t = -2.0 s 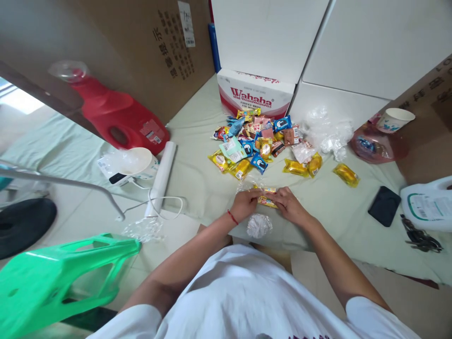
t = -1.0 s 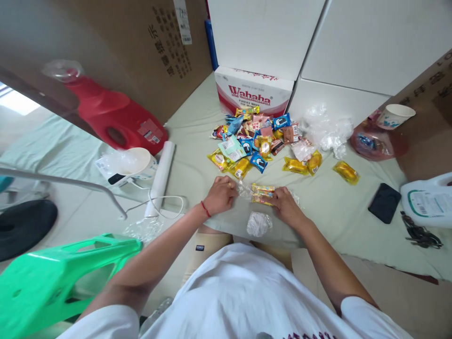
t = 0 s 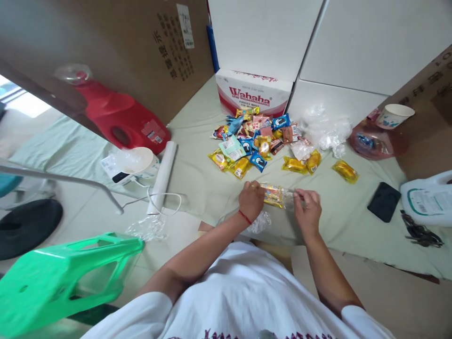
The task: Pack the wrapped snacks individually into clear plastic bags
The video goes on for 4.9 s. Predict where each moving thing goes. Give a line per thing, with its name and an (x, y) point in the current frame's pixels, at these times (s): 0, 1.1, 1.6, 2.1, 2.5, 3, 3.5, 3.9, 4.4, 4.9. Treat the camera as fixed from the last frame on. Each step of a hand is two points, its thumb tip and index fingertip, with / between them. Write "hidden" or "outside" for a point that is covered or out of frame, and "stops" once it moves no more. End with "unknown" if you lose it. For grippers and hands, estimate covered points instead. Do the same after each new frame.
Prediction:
yellow-orange snack packet bundle: (273, 196) (273, 186) (320, 160) (365, 135) (369, 142) stops
clear plastic wrap sheet: (278, 197) (273, 186) (320, 160) (365, 135) (369, 142) stops
clear plastic wrap sheet: (260, 223) (260, 223) (260, 223) (260, 223) (255, 225) (253, 210) (252, 201) (250, 197) (250, 206) (252, 205)
left hand: (263, 193)/(264, 190) (264, 199)/(262, 183) (225, 205)/(225, 201) (222, 200)/(226, 201) (246, 227)/(244, 217) (241, 210)/(241, 213) (244, 202)/(243, 205) (242, 200)/(245, 202) (249, 208)/(248, 211) (233, 202)/(230, 204)
right hand: (290, 196)/(290, 190) (278, 189)/(279, 182) unknown

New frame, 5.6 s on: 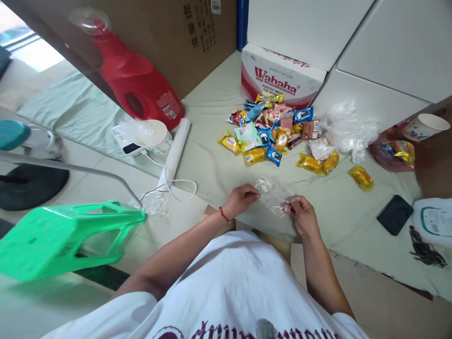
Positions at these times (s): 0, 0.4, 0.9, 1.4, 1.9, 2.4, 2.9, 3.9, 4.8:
clear plastic wrap sheet: (273, 196) (267, 192) (269, 194) (266, 192) (268, 199) (278, 194) (285, 192) (283, 199) (275, 207)
left hand: (261, 196)/(259, 197) (248, 184)/(244, 184) (241, 179)/(237, 182) (236, 179)/(232, 182) (258, 180)/(249, 178) (252, 174)/(249, 187) (252, 184)/(250, 193) (265, 184)/(270, 177) (260, 186)/(264, 175)
right hand: (291, 198)/(291, 202) (295, 199)/(295, 203) (298, 196)/(310, 181) (274, 175)/(276, 178) (288, 184)/(291, 186) (309, 194)/(313, 197) (315, 183)/(323, 177) (290, 219)/(283, 220) (292, 195)/(294, 182)

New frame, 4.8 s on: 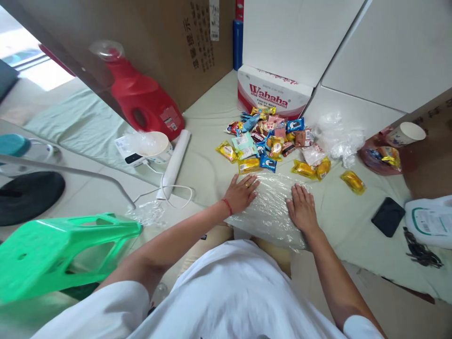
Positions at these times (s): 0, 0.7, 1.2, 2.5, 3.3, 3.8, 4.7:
pink snack packet: (280, 133) (280, 133) (276, 132) (274, 184) (277, 196) (265, 199) (265, 199)
yellow wrapped cake: (275, 146) (283, 146) hidden (293, 149) (293, 149) hidden hidden
right hand: (288, 199)/(290, 187) (283, 153)/(290, 141) (272, 140)/(279, 131) (276, 196)/(274, 183) (277, 201)/(276, 193) (286, 157)/(288, 149) unknown

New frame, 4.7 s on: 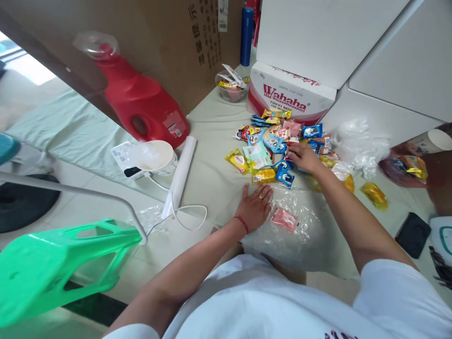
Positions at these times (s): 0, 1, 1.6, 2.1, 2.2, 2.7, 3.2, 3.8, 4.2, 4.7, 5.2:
clear plastic wrap sheet: (290, 226) (290, 226) (290, 226) (290, 226) (290, 226) (285, 230) (283, 229) (292, 215) (292, 213) (293, 213) (299, 216)
pink snack packet: (285, 220) (285, 220) (291, 222) (284, 213) (285, 214) (288, 216) (288, 216) (288, 216) (288, 216) (288, 216) (293, 216)
left hand: (271, 204)/(274, 191) (271, 203)/(275, 190) (271, 203)/(275, 190) (270, 203)/(275, 191) (271, 203)/(275, 191) (263, 201)/(268, 191) (249, 249)/(265, 225) (259, 204)/(263, 206) (263, 218)/(266, 209) (243, 203)/(249, 198) (279, 222)/(290, 215)

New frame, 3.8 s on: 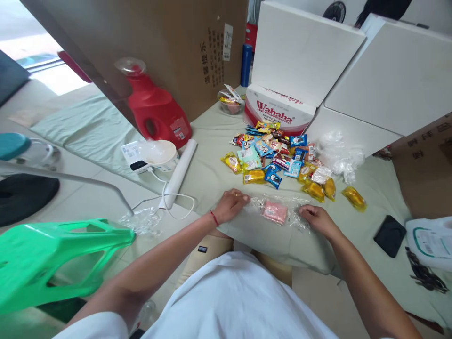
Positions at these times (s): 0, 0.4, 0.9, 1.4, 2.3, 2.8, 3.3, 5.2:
clear plastic wrap sheet: (277, 211) (278, 210) (277, 207) (283, 211) (282, 212) (285, 210) (285, 215) hidden
left hand: (247, 199)/(252, 202) (251, 213)/(255, 205) (233, 196)/(239, 193) (266, 217)/(276, 212) (251, 204)/(250, 203) (269, 206)/(271, 211) (275, 212)/(268, 206) (236, 204)/(239, 200)
right hand: (299, 211)/(299, 215) (298, 208)/(296, 206) (297, 195)/(297, 188) (276, 193)/(272, 196) (268, 227)/(261, 216) (281, 226)/(275, 218) (294, 212)/(293, 214) (353, 163)/(352, 164)

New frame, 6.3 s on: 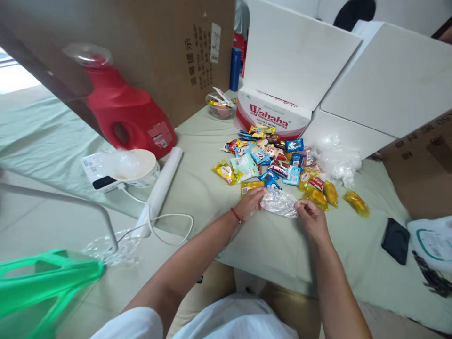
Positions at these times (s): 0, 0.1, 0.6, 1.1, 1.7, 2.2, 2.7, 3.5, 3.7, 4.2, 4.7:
clear plastic wrap sheet: (280, 202) (280, 203) (279, 206) (282, 216) (267, 212) (281, 232) (284, 238) (291, 236) (286, 251) (262, 245) (278, 235)
left hand: (270, 190)/(266, 198) (272, 194)/(268, 199) (274, 196)/(269, 201) (268, 189)/(265, 194) (269, 190)/(265, 194) (264, 184)/(260, 187) (273, 193)/(268, 191) (300, 249)/(286, 246) (282, 242)/(276, 245) (221, 233)/(212, 233) (270, 223)/(274, 213)
right hand: (296, 205)/(295, 206) (298, 202)/(297, 203) (291, 214)/(284, 212) (290, 252)/(281, 249) (274, 209)/(270, 205) (289, 284)/(281, 276) (324, 263)/(321, 259) (286, 283)/(283, 289) (300, 246)/(302, 238) (303, 224)/(299, 225) (316, 223)/(313, 224)

